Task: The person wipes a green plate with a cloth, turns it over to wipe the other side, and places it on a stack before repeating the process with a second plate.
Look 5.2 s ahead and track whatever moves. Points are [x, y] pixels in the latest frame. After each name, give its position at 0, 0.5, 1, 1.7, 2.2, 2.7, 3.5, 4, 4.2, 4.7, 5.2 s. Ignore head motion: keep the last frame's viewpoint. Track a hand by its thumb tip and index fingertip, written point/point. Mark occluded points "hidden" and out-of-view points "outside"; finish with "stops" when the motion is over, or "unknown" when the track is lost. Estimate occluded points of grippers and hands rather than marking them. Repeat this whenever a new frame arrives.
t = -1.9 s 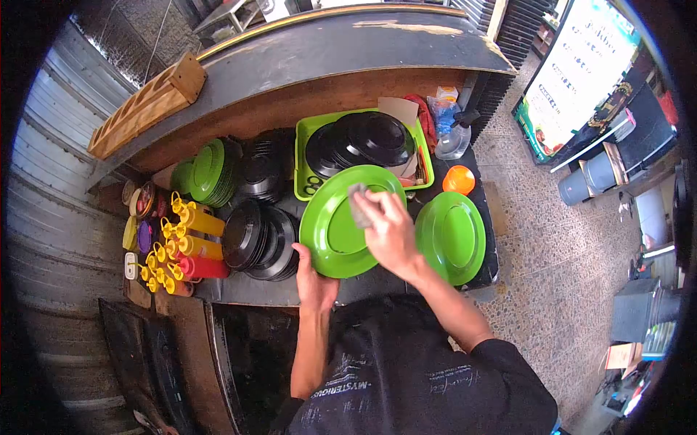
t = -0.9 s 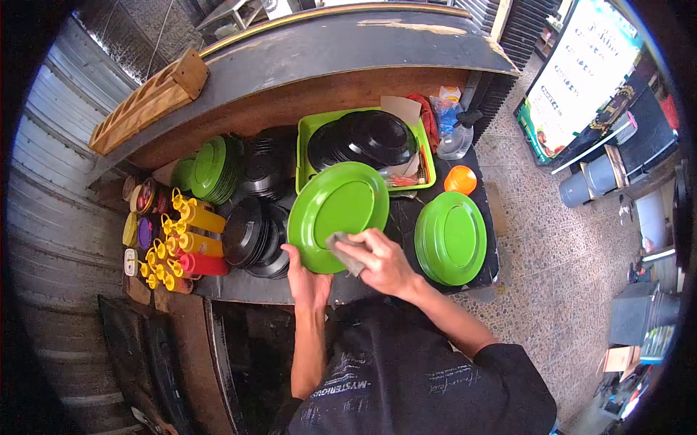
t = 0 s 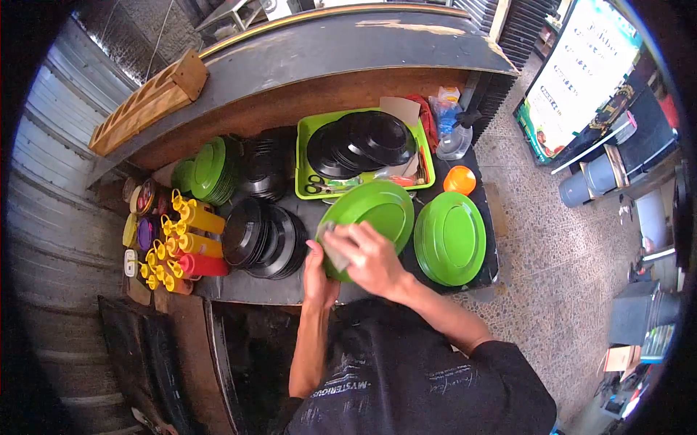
green oval plate: [365, 228] [333, 215] [342, 236] [343, 237] [372, 241] [330, 226] [350, 236] [338, 233] [347, 236] stops
gray wiping cloth: [334, 247] [383, 218] [404, 201] [399, 196] [329, 239] [336, 274] [342, 245] [366, 232] [382, 209] [332, 255] [380, 191]
left hand: [307, 239]/[335, 229] [269, 244]/[296, 222] [279, 250]/[296, 231] [280, 245]/[292, 219] [312, 249]/[332, 227] [270, 253]/[279, 219] [294, 259]/[303, 224] [277, 256]/[288, 223] [288, 259]/[300, 224] unknown
right hand: [348, 256]/[330, 236] [388, 223]/[380, 205] [384, 210]/[380, 193] [401, 211]/[399, 188] [348, 247]/[327, 220] [356, 279]/[332, 267] [351, 250]/[331, 231] [379, 240]/[363, 230] [390, 218]/[385, 197] [349, 269]/[328, 247] [393, 211]/[385, 181]

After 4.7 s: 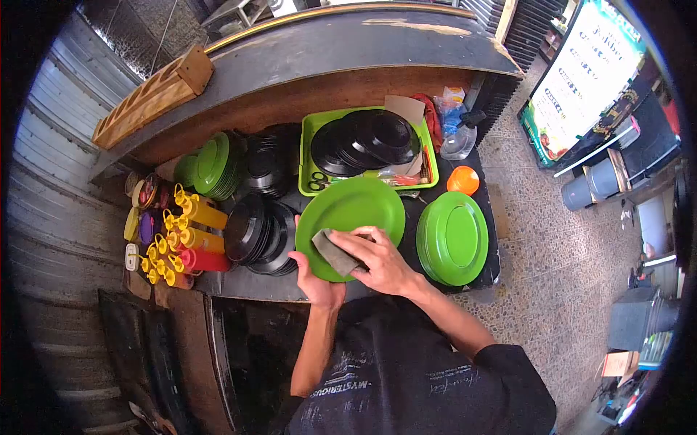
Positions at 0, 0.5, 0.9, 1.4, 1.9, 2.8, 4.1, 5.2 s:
green oval plate: [351, 234] [353, 235] [356, 231] [353, 235] [342, 230] [359, 246] [349, 233] [371, 253]
gray wiping cloth: [334, 252] [384, 189] [330, 250] [358, 217] [335, 263] [402, 183] [330, 241] [392, 205]
right hand: [351, 266]/[331, 244] [397, 209]/[389, 179] [343, 266]/[317, 251] [381, 229]/[364, 223] [355, 272]/[338, 255] [399, 196]/[401, 180] [340, 258]/[320, 246] [406, 222]/[393, 198]

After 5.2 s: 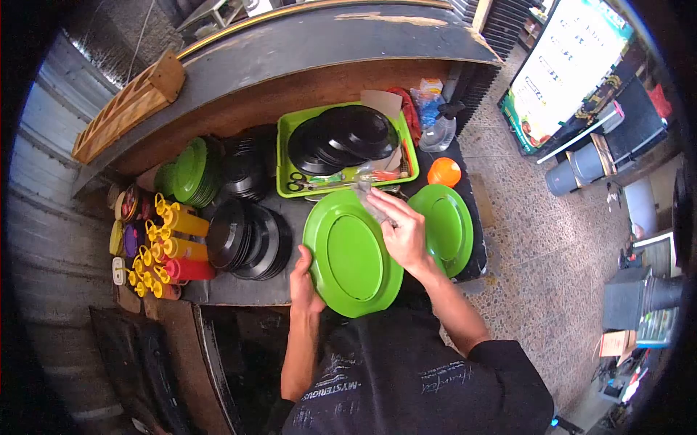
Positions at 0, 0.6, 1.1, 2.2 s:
green oval plate: [353, 252] [438, 245] [443, 235] [432, 232]
gray wiping cloth: [370, 202] [487, 243] [485, 230] [462, 254]
left hand: [300, 245]/[328, 235] [415, 227]/[406, 229] [440, 232]/[407, 223] [411, 227]/[399, 215]
right hand: [386, 219]/[371, 195] [474, 238]/[480, 231] [475, 228]/[482, 222] [456, 235]/[454, 230]

